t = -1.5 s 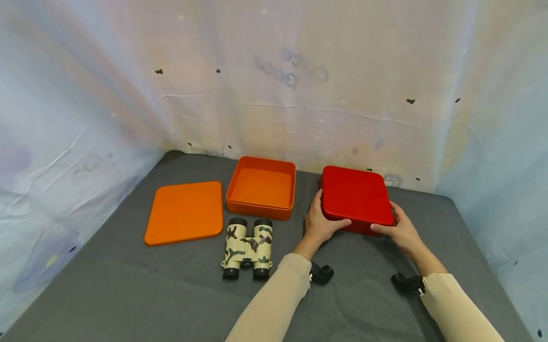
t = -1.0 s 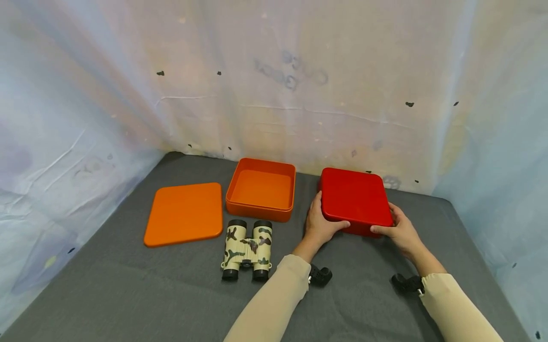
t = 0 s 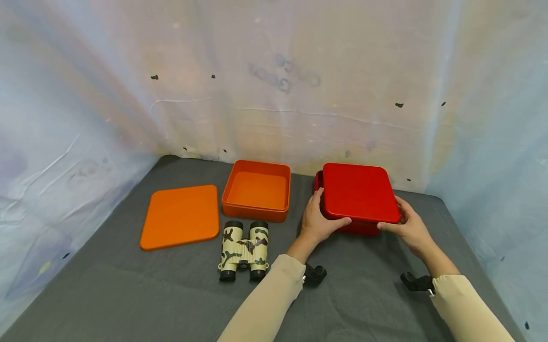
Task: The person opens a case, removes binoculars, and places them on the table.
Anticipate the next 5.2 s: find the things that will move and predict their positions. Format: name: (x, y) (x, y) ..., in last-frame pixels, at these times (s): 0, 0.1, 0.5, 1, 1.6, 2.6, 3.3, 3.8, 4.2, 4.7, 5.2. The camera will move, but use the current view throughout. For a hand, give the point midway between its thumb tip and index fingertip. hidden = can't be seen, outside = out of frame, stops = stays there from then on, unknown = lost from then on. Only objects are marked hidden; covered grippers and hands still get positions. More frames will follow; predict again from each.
red case lid: (360, 193) (361, 192) (368, 194) (386, 209) (418, 235) (427, 267) (420, 267) (416, 269) stops
left hand: (333, 202) (334, 201) (340, 203) (355, 216) (385, 240) (392, 272) (385, 269) (382, 272) (382, 268) (369, 231) (332, 199)
right hand: (383, 209) (384, 210) (392, 214) (409, 233) (446, 262) (457, 302) (448, 300) (446, 305) (445, 300) (429, 261) (399, 231)

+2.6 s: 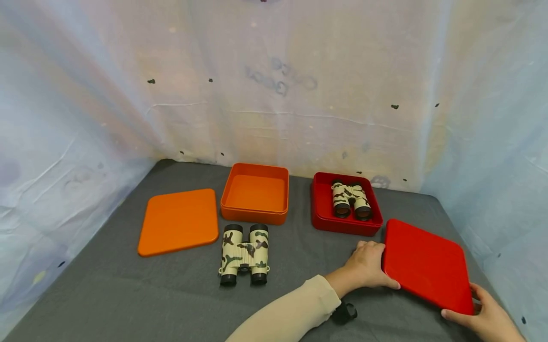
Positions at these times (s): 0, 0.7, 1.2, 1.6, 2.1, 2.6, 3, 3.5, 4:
red case lid: (426, 265) (419, 265) (415, 268) stops
left hand: (392, 272) (385, 268) (382, 271) (382, 267) (369, 231) (331, 200) (320, 198) (315, 202) (315, 203)
right hand: (456, 299) (447, 298) (445, 302) (445, 298) (428, 259) (398, 231) (385, 216) (368, 201) (356, 191)

